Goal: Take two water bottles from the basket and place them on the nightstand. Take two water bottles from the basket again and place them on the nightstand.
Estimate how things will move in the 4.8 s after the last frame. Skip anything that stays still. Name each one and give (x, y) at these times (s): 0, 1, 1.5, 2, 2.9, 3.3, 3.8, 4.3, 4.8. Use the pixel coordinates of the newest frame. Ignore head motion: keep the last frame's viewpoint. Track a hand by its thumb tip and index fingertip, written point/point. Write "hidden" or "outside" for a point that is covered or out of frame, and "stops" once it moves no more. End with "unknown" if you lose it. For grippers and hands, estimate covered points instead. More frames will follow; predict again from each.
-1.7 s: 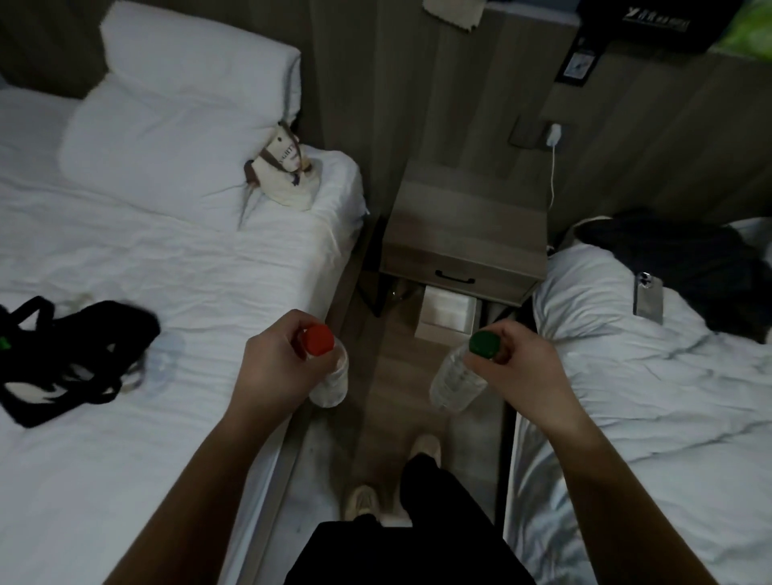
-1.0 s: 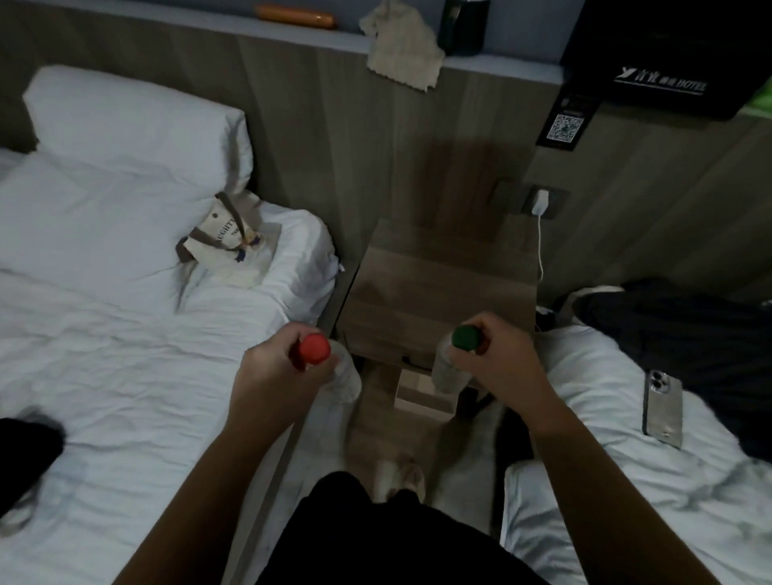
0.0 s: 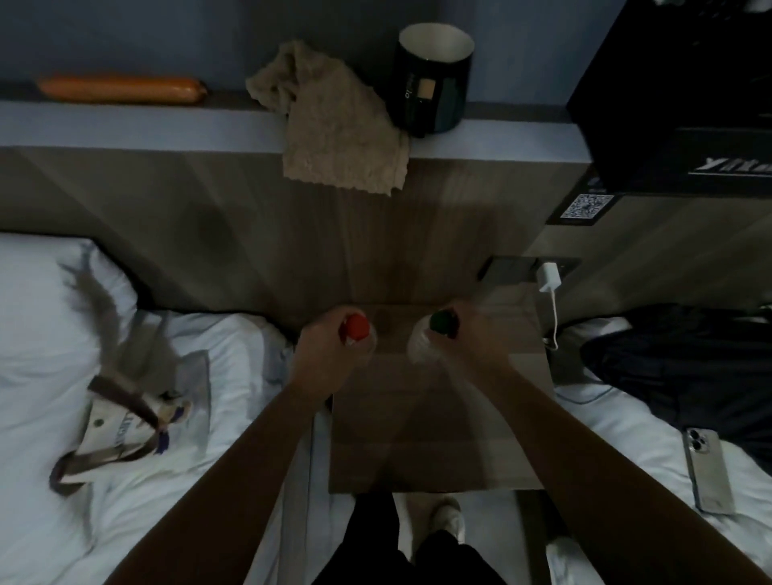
green-capped water bottle: (429, 337) (404, 332) (401, 340) stops
left hand: (374, 335)/(364, 321) (373, 318)/(360, 303) (375, 340)/(354, 326) (407, 486)/(388, 469) outside unknown
right hand: (428, 331)/(440, 317) (393, 323)/(404, 315) (396, 343)/(418, 320) (473, 456)/(477, 422) outside outside outside unknown

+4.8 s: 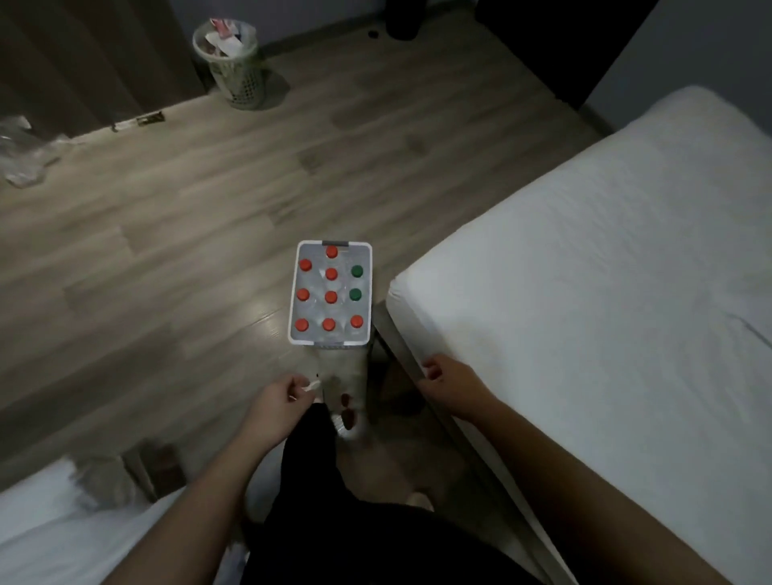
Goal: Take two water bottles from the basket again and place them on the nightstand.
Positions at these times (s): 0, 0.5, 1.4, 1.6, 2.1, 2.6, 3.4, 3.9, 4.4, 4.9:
red-capped water bottle: (306, 269) (306, 269) (308, 267) (313, 258) (292, 221) (353, 292) outside outside outside outside
green-capped water bottle: (357, 275) (357, 275) (360, 278) (361, 270) (374, 257) (424, 365) outside outside outside outside
left hand: (312, 394)/(308, 390) (297, 261)/(291, 257) (317, 260)/(307, 254) (322, 251)/(311, 244) (306, 215)/(289, 207) (370, 286)/(359, 271) outside outside outside outside
right hand: (420, 380)/(425, 366) (351, 287)/(362, 282) (350, 269)/(360, 268) (351, 262)/(361, 261) (369, 243)/(380, 238) (431, 358)/(445, 353) outside outside outside outside

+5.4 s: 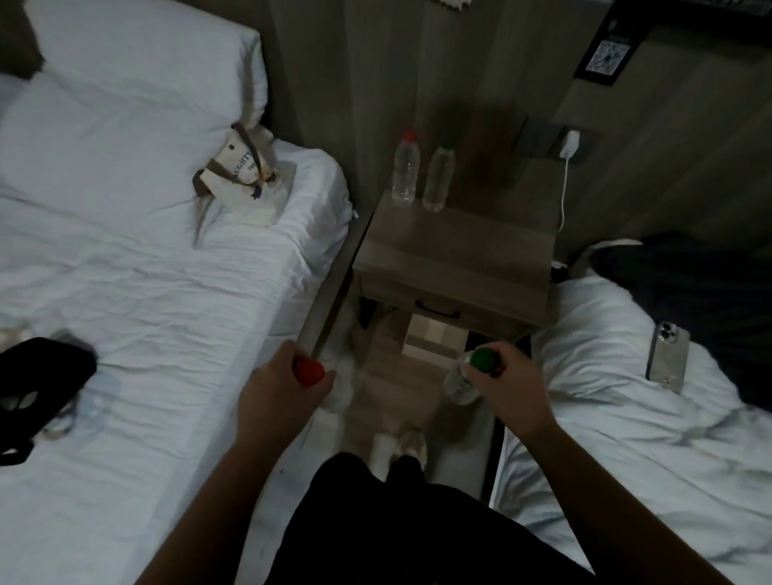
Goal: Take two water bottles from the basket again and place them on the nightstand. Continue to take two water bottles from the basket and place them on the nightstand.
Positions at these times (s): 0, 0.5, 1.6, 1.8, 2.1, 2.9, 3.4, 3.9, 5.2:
red-capped water bottle: (326, 385) (363, 306) (387, 214) stops
green-capped water bottle: (467, 378) (482, 310) (468, 239) (465, 236) (465, 236) (465, 236) (465, 236) hidden hidden
left hand: (336, 372)/(309, 368) (381, 276)/(363, 268) (397, 180)/(389, 175) (388, 204)/(379, 192) (395, 254)/(387, 248) (373, 460)/(356, 463) outside outside outside
right hand: (463, 366)/(476, 355) (486, 275)/(495, 269) (470, 198)/(481, 202) (479, 226)/(480, 220) (482, 263)/(486, 259) (409, 351)/(402, 349) outside outside outside

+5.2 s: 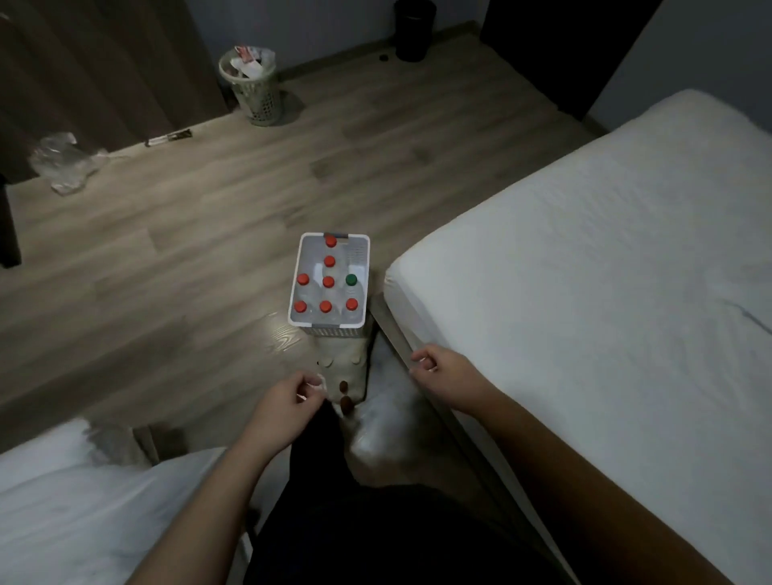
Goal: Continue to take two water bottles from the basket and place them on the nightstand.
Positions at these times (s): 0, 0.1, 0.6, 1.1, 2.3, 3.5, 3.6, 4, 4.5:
red-capped water bottle: (304, 283) (304, 283) (304, 283) (307, 283) (278, 222) (389, 445) (412, 497) outside outside
green-capped water bottle: (351, 283) (351, 283) (351, 283) (351, 281) (339, 236) outside outside outside outside
left hand: (321, 395)/(323, 390) (304, 354)/(306, 350) (289, 269)/(287, 265) (313, 277)/(305, 272) (286, 214)/(274, 212) (420, 433)/(404, 407) (447, 484)/(428, 453) outside outside
right hand: (413, 364)/(411, 355) (393, 334)/(394, 329) (343, 275)/(353, 275) (344, 274)/(356, 272) (336, 223)/(355, 219) outside outside outside outside

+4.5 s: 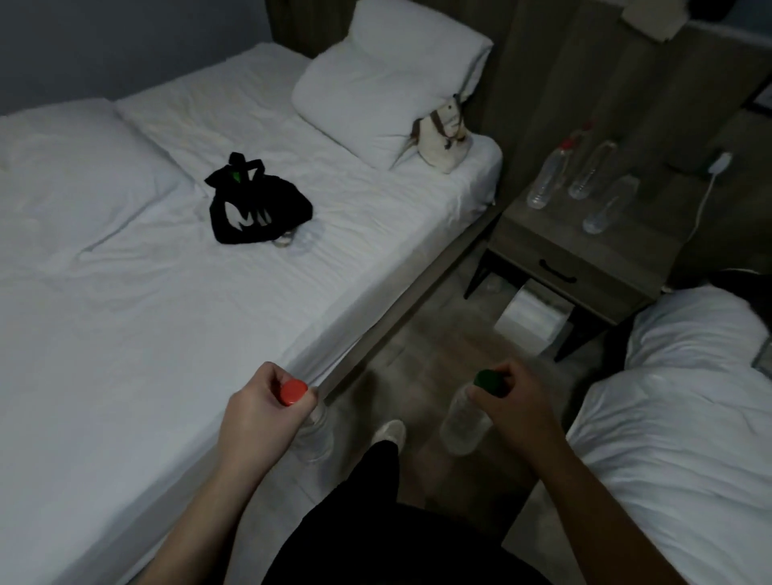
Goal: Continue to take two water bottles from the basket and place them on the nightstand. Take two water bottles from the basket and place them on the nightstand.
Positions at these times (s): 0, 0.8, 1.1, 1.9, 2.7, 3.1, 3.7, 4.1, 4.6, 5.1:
red-capped water bottle: (308, 423) (438, 234) (485, 226) (584, 199) (584, 184) (583, 185) (577, 193) (577, 193) (577, 193) hidden
green-capped water bottle: (470, 415) (553, 288) (593, 272) (669, 225) (644, 215) (642, 220) (640, 224) (640, 224) (640, 224) hidden
left hand: (312, 390)/(293, 395) (456, 206)/(442, 201) (504, 203)/(493, 195) (609, 175)/(597, 170) (610, 165)/(600, 163) (609, 163)/(596, 163) (579, 206)/(561, 203) (562, 250)/(543, 250) (477, 337)/(454, 341) (355, 584)/outside
right hand: (466, 389)/(482, 381) (566, 264)/(582, 264) (607, 247)/(621, 246) (685, 197)/(696, 198) (657, 188)/(668, 192) (658, 195)/(669, 194) (652, 230)/(647, 235) (647, 268)/(645, 267) (553, 284)/(543, 276) (402, 427)/(388, 412)

